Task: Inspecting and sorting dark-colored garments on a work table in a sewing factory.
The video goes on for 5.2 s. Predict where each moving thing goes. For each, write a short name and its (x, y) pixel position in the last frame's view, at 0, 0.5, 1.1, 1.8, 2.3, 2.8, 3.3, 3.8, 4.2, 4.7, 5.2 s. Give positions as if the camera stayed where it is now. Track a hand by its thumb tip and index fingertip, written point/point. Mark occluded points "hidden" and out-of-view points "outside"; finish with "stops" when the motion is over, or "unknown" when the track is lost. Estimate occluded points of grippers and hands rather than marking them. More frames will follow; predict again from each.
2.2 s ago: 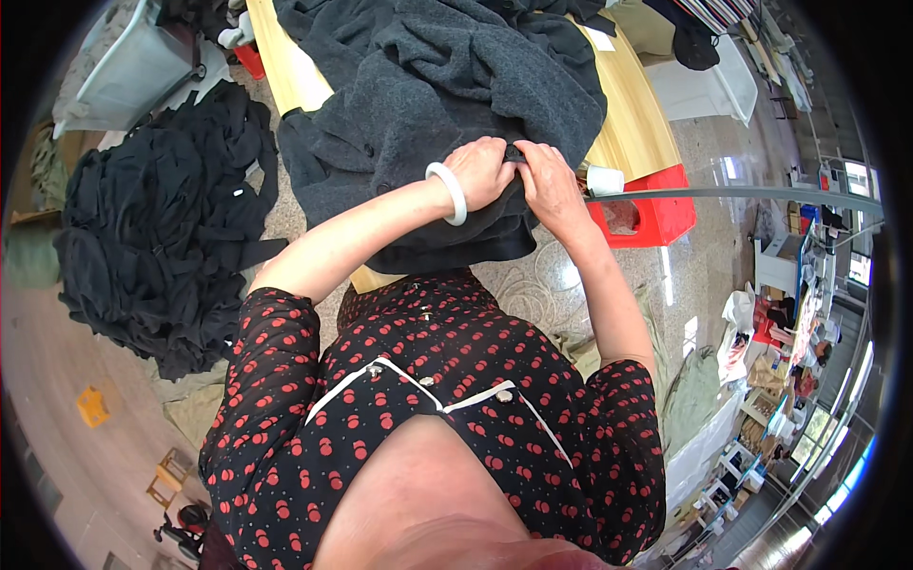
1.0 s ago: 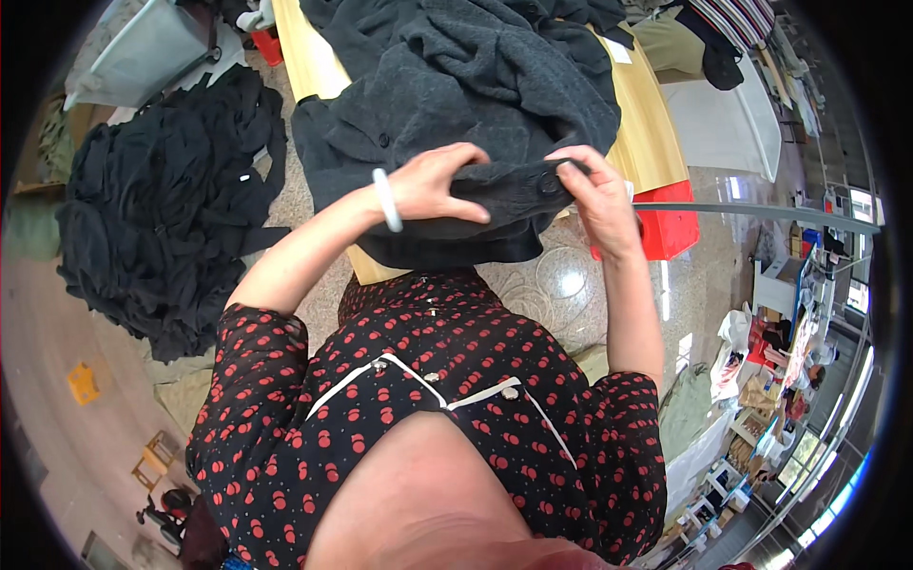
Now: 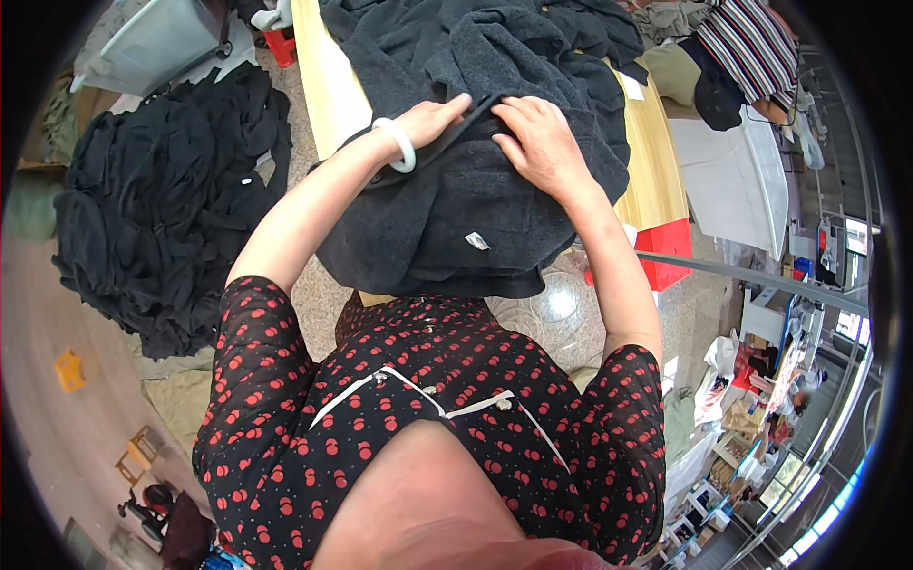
dark grey buttoned cardigan: (456, 178) (457, 183) (460, 184) (461, 183) (466, 186) (463, 188) (478, 201) (466, 201) (465, 196) (451, 196) (443, 191)
left hand: (463, 100)/(455, 125) (461, 141)/(452, 125) (477, 154)/(479, 128) (484, 144)/(475, 130) (483, 135)/(480, 142) (484, 140)/(470, 138) (480, 156)/(470, 146) (478, 153)/(472, 149) (476, 153)/(473, 148) (486, 148)/(484, 150) (445, 150)/(435, 136)
right hand: (502, 131)/(502, 115) (507, 166)/(503, 156) (507, 156)/(503, 148) (503, 156)/(502, 148) (501, 157)/(499, 149) (503, 154)/(501, 136) (491, 157)/(495, 160) (498, 162)/(500, 162) (507, 160)/(506, 162) (529, 144)/(530, 137) (487, 151)/(481, 137)

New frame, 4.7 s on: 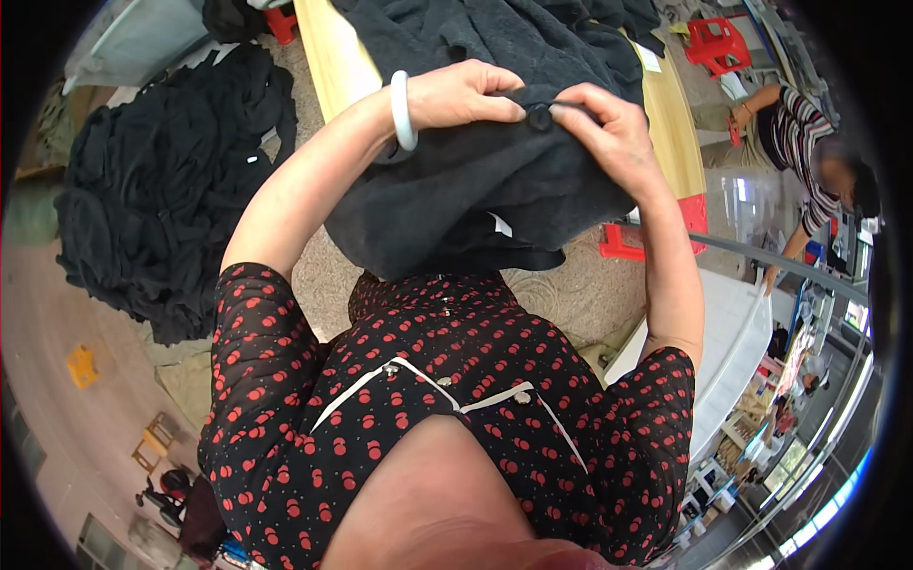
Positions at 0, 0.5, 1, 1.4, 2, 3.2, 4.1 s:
left hand: (515, 115)/(512, 117) (467, 117)/(455, 103) (481, 115)/(476, 102) (481, 107)/(482, 111) (483, 114)/(476, 118) (482, 111)/(484, 115) (475, 126)/(468, 118)
right hand: (560, 112)/(561, 104) (513, 119)/(507, 103) (500, 135)/(496, 134) (491, 127)/(487, 118) (498, 130)/(497, 116) (500, 126)/(496, 104) (507, 125)/(500, 111)

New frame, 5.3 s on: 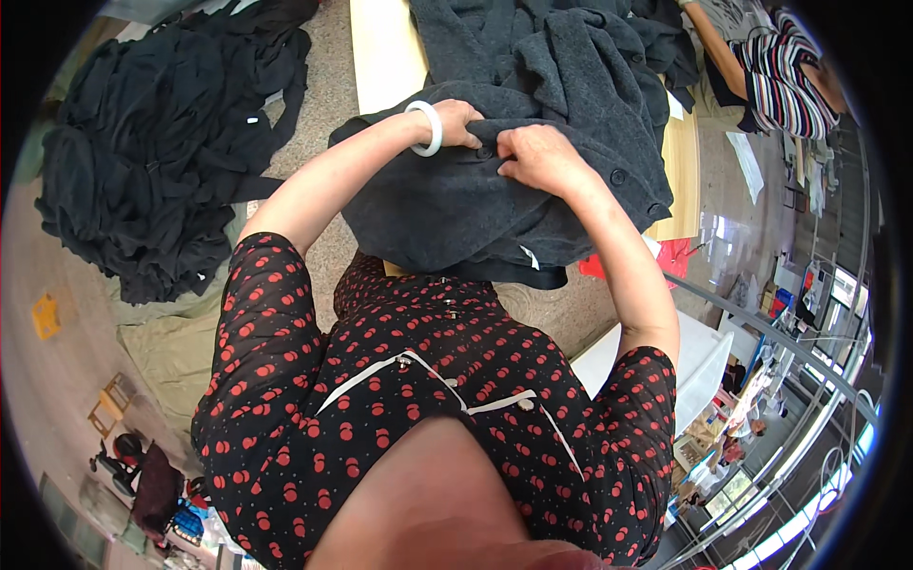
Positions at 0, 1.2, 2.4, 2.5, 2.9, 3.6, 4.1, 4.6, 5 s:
dark grey buttoned cardigan: (478, 182) (477, 195) (464, 190) (466, 190) (467, 193) (461, 194) (469, 207) (158, 4) (151, 112)
dark grey buttoned cardigan: (585, 68) (585, 68) (585, 68) (585, 68) (585, 68) (585, 68) (585, 68) (561, 122) (565, 122)
left hand: (477, 146)/(481, 133) (468, 150)/(470, 132) (487, 154)/(477, 139) (488, 154)/(478, 144) (481, 169)/(468, 147) (468, 172)/(468, 162) (470, 174)/(479, 165) unknown
right hand: (504, 171)/(511, 155) (491, 168)/(489, 164) (491, 170)/(492, 163) (493, 169)/(497, 162) (492, 166)/(502, 167) (497, 173)/(504, 173) (491, 187)/(492, 178) (652, 152)/(674, 146) (537, 120)/(555, 107)

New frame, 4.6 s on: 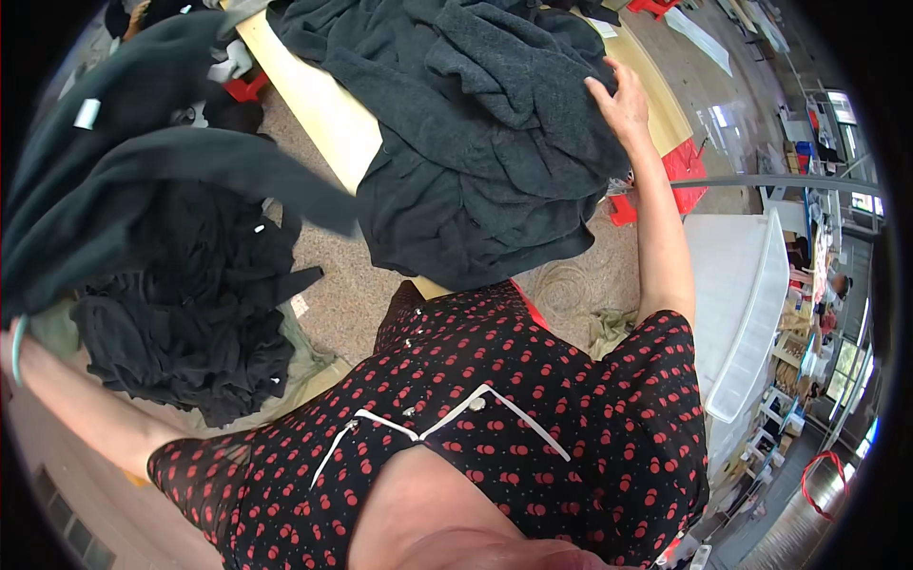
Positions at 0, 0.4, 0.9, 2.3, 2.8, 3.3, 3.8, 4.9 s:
dark grey buttoned cardigan: (121, 178) (173, 270) stops
dark grey buttoned cardigan: (506, 100) (500, 97) (468, 129) (459, 127) (425, 140) (495, 83) (454, 114) (435, 137)
right hand: (592, 78)/(608, 61) (465, 114)/(473, 95) (424, 216)/(421, 203) (428, 258)/(434, 241) (555, 56)/(549, 35) (643, 53)/(634, 9) (448, 124)/(439, 120) outside

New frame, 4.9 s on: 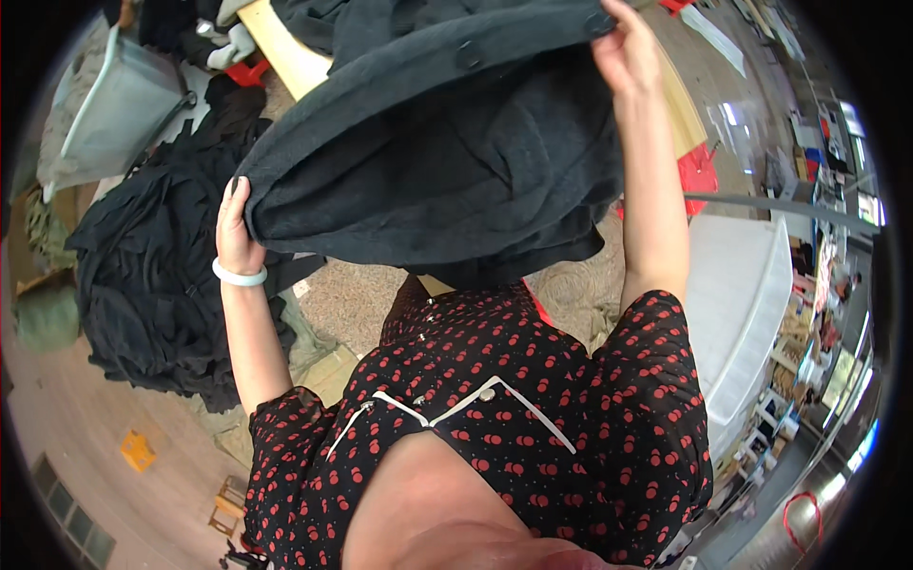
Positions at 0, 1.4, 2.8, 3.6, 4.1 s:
dark grey buttoned cardigan: (456, 142) (511, 122) (536, 118) (521, 118) (523, 130)
left hand: (242, 179)/(258, 163) (520, 68)/(497, 63) (545, 26)/(535, 37) (589, 83)/(536, 58) (548, 64)/(532, 62)
right hand: (605, 1)/outside (624, 62)/(616, 51) (579, 45)/(568, 36) (578, 50)/(573, 42) (573, 55)/(570, 47)

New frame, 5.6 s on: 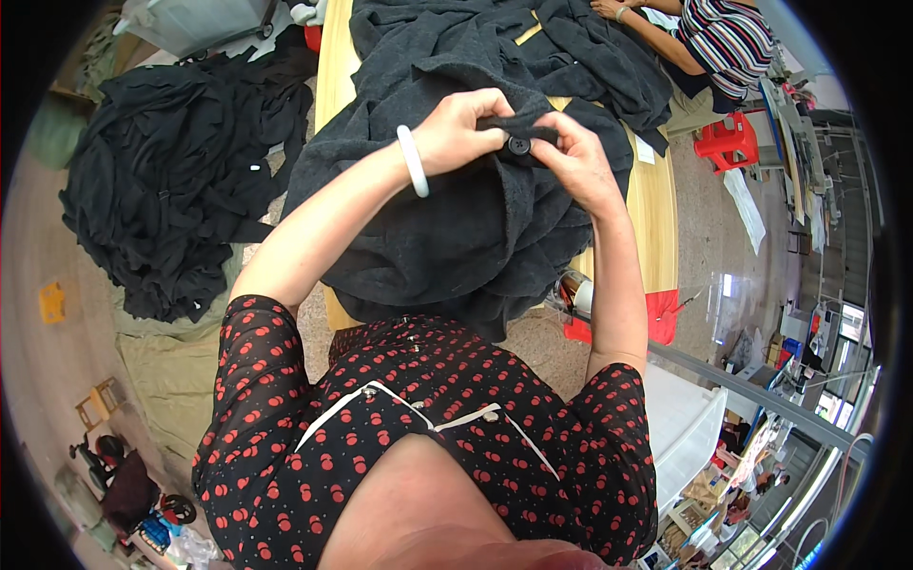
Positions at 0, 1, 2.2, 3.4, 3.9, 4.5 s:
dark grey buttoned cardigan: (456, 192) (406, 166) (470, 197) (469, 199) stops
left hand: (503, 140)/(510, 128) (343, 200)/(335, 196) (442, 165)/(434, 161) (526, 165)/(509, 164) (517, 178)/(507, 163) (506, 169)/(503, 166)
right hand: (533, 149)/(527, 135) outside (544, 168)/(546, 150) (529, 185)/(532, 174) (531, 180)/(533, 167) (536, 178)/(532, 168)

